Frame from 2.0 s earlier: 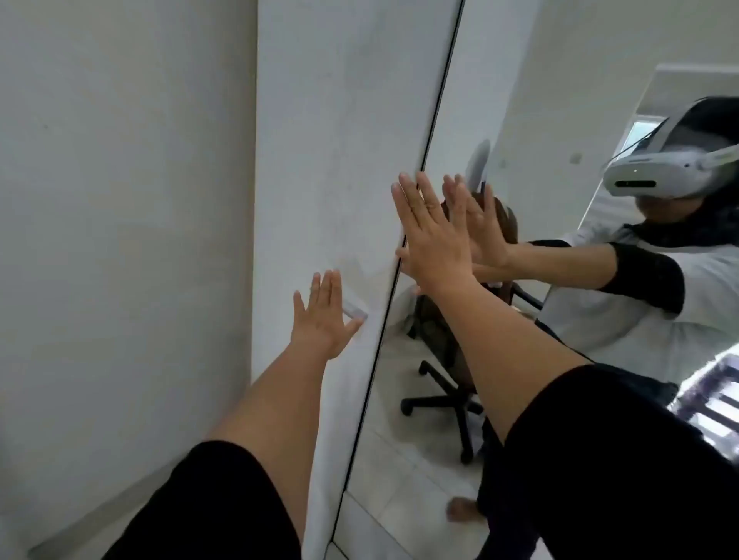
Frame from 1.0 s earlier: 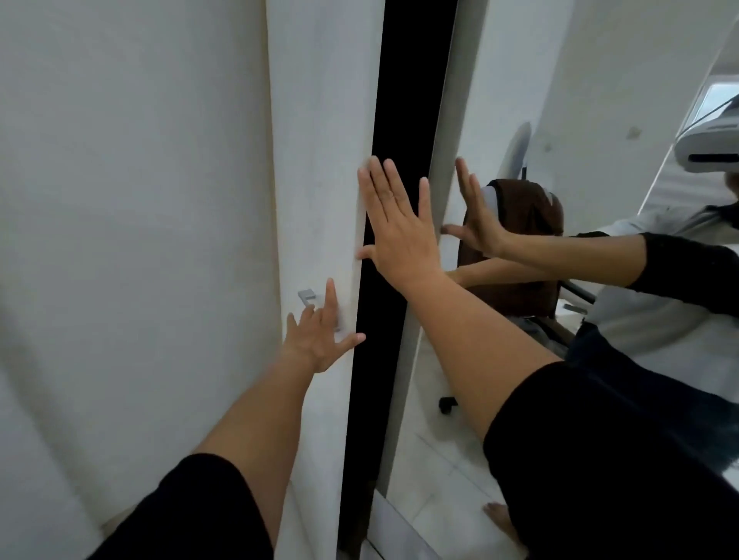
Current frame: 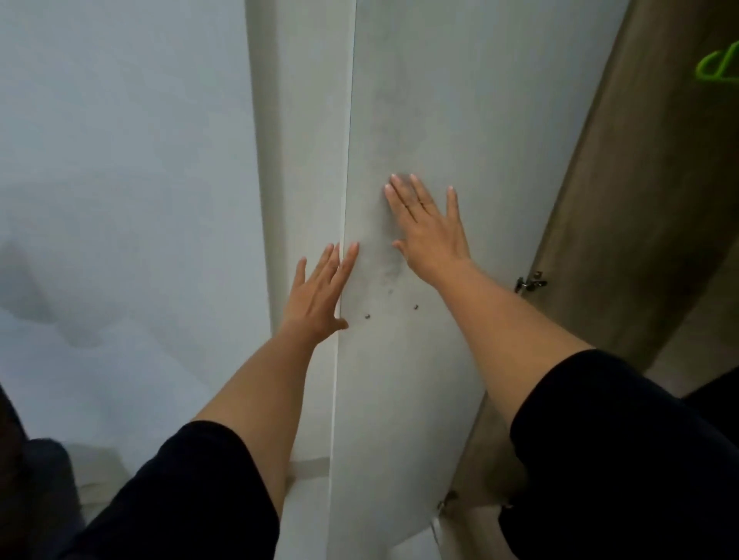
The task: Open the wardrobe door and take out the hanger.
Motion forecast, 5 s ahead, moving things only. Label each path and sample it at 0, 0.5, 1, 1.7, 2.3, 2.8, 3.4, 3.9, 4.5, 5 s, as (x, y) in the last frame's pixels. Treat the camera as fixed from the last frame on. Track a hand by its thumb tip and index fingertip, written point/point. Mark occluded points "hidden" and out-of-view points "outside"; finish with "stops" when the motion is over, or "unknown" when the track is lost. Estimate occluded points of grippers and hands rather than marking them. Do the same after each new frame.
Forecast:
white wardrobe door: (436, 271) (428, 241) (421, 211) (546, 62) stops
green plastic hanger: (722, 65) (722, 65) (722, 65) (722, 65) (722, 65) outside outside (708, 7) (450, 42) (249, 128)
left hand: (351, 323)/(349, 241) (350, 279)/(333, 217) (378, 184)/(379, 142) (659, 112)/(685, 37) (707, 118)/outside (718, 113)/outside (713, 92)/(734, 26) (623, 84)/(641, 14) (357, 118)/(365, 42) (183, 197)/(184, 68)
right hand: (396, 234)/(393, 179) (382, 217)/(373, 175) (434, 172)/(436, 133) outside outside outside outside (727, 85)/outside (494, 39)/outside (279, 104)/(247, 66)

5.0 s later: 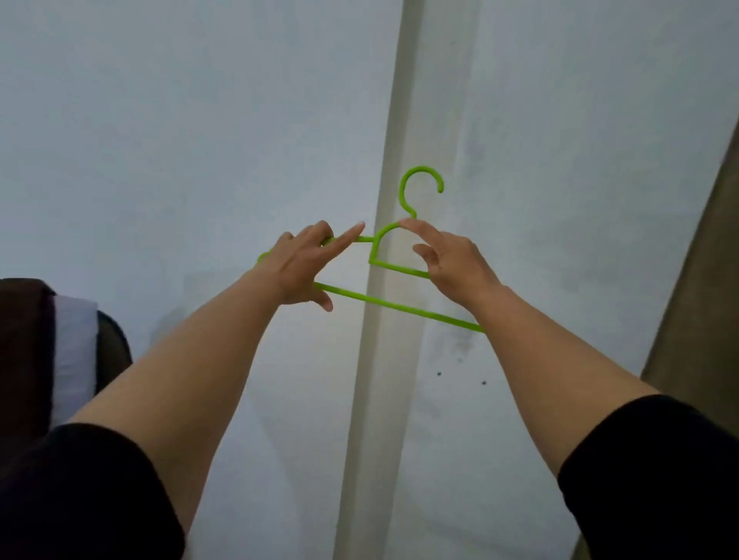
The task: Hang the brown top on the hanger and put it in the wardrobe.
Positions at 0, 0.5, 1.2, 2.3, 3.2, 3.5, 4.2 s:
green plastic hanger: (401, 266) (212, 282) (54, 271) (63, 270) outside outside (9, 255)
brown long-sleeved top: (23, 358) (23, 358) (23, 358) outside outside outside outside
left hand: (335, 304)/(357, 221) (118, 325)/(141, 223) outside outside outside outside outside
right hand: (418, 246)/(400, 220) (233, 299)/(207, 217) (70, 283)/(41, 221) (83, 276)/(62, 268) outside outside (23, 317)/(34, 321)

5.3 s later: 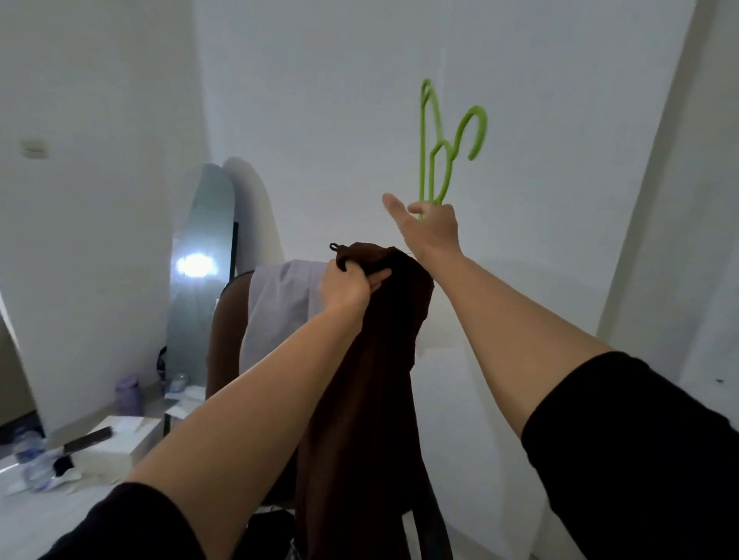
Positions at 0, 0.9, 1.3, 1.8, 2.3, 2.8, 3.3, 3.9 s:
green plastic hanger: (436, 191) (375, 218) (383, 202) (433, 223) (443, 228) (456, 257) (409, 236) (381, 233)
brown long-sleeved top: (364, 410) (355, 423) (376, 408) (375, 398) (341, 400) (340, 400) (368, 379) (341, 361)
left hand: (348, 260)/(363, 255) (382, 258)/(394, 276) (372, 314)/(363, 311) (321, 289)/(345, 265) (324, 264)/(339, 244) (317, 262)/(337, 222) (420, 181)/(413, 186) (402, 173)/(401, 178)
right hand: (384, 196)/(398, 215) (368, 241)/(379, 245) (399, 230)/(398, 234) (449, 251)/(441, 259) (453, 231)/(453, 185) (482, 244)/(464, 209) (438, 227)/(435, 180) (424, 244)/(406, 204)

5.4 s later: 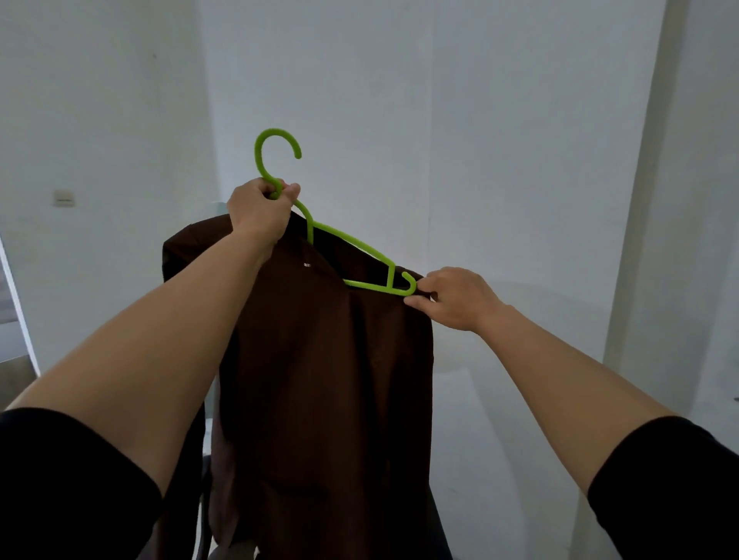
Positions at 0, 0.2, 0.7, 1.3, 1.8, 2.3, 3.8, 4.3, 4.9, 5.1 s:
green plastic hanger: (294, 237) (294, 238) (332, 265) (328, 269) (347, 249) (462, 237) outside outside hidden hidden
brown long-sleeved top: (323, 393) (325, 391) (345, 413) (336, 414) (355, 405) (426, 411) outside outside outside outside
left hand: (296, 182)/(289, 187) (296, 183)/(289, 189) (338, 214)/(336, 221) (342, 222)/(341, 227) (313, 241)/(307, 254) (416, 217)/(413, 229) outside outside outside unknown
right hand: (406, 296)/(428, 308) (407, 278)/(432, 301) (385, 246)/(389, 224) (361, 241)/(365, 261) (395, 230)/(396, 237) (465, 297)/(460, 209) outside unknown

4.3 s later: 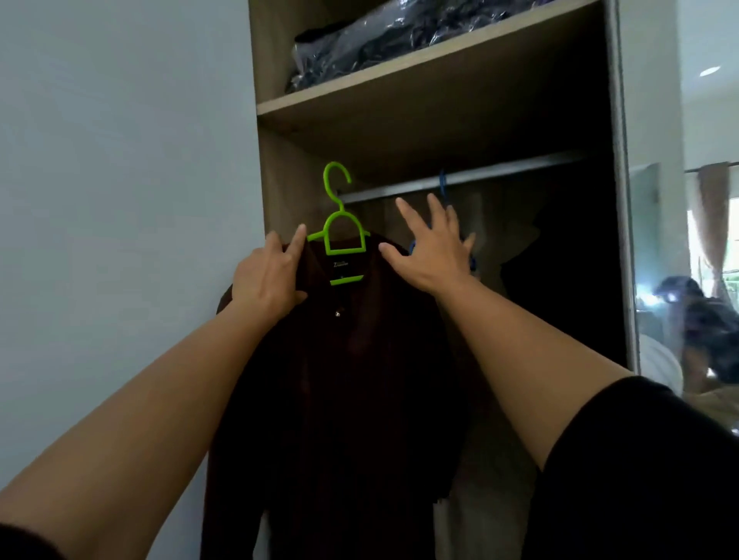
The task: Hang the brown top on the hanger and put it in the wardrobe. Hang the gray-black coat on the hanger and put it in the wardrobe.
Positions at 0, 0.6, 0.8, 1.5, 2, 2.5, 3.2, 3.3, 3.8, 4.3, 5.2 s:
green plastic hanger: (344, 245) (387, 233) (393, 232) (395, 240) (395, 240) (395, 240) hidden hidden hidden hidden hidden
brown long-sleeved top: (341, 398) (390, 339) (395, 334) (393, 434) (393, 434) (393, 434) (393, 434) (393, 434) hidden hidden hidden
blue plastic hanger: (446, 237) (446, 237) (446, 237) (425, 243) (364, 295) (304, 374) hidden hidden hidden hidden hidden
left hand: (307, 291)/(301, 220) (357, 269)/(352, 214) (363, 270)/(357, 217) (380, 200)/(376, 205) (342, 201)/(345, 211) (303, 239)/(305, 254) unknown
right hand: (382, 242)/(401, 196) (410, 244)/(416, 224) (417, 249)/(419, 228) (407, 293)/(392, 254) (378, 311)/(379, 258) (320, 321)/(331, 319) unknown

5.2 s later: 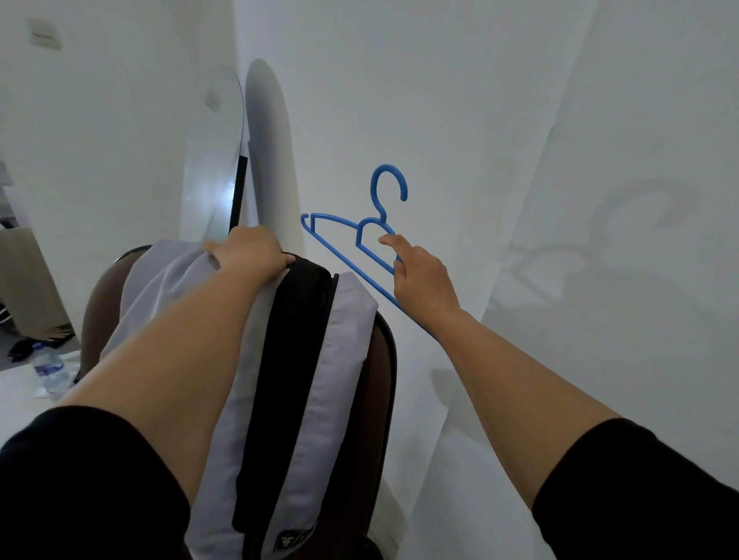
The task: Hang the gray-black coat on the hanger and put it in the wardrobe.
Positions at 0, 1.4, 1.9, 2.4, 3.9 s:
blue plastic hanger: (376, 254) (12, 258) outside hidden hidden
left hand: (289, 253)/(269, 257) outside outside outside unknown
right hand: (397, 258)/(383, 234) (52, 351)/(57, 385) outside unknown

